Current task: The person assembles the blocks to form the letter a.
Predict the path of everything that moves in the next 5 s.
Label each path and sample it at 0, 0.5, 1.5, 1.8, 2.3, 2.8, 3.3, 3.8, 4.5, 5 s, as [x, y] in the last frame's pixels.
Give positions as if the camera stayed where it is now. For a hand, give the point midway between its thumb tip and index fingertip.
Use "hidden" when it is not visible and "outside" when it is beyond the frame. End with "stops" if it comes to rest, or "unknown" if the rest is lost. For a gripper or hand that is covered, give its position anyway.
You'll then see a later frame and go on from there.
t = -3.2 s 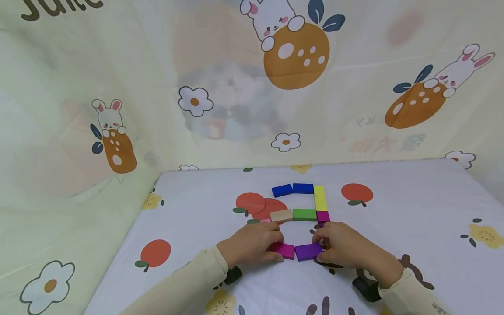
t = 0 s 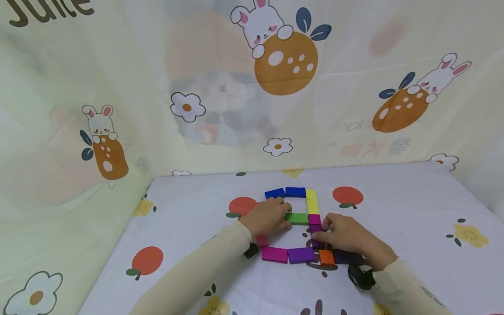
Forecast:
left hand: [298, 218] [297, 254] [298, 255] [297, 254] [278, 224] [272, 225] [272, 225] [275, 222] [278, 223] [298, 254]
right hand: [325, 232] [335, 256] [351, 255] [350, 255] [349, 255] [346, 255] [342, 254] stops

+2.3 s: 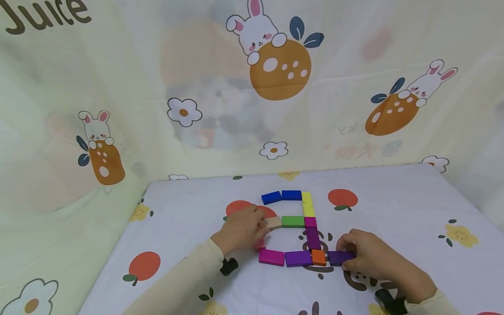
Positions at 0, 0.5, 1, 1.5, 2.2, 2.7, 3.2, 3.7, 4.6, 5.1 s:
left hand: [274, 227] [269, 228] [269, 228] [272, 225] [274, 226] [294, 257] [294, 258] [293, 259] [286, 257] [283, 256]
right hand: [344, 257] [341, 257] [338, 255] [340, 255] [340, 255] [338, 255] [330, 256] [328, 256] [334, 256] [333, 257]

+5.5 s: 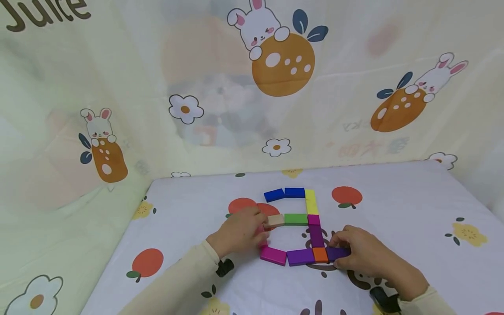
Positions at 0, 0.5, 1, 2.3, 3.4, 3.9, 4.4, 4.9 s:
left hand: [276, 230] [274, 222] [278, 222] [314, 255] [317, 253] [313, 256] [311, 258] [279, 253]

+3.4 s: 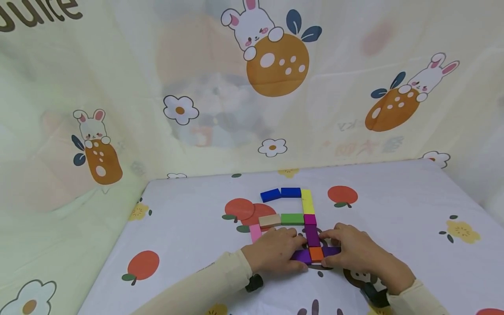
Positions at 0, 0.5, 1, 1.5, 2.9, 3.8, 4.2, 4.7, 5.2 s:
left hand: [313, 253] [310, 255] [308, 257] [275, 253] [274, 223] stops
right hand: [325, 249] [331, 253] stops

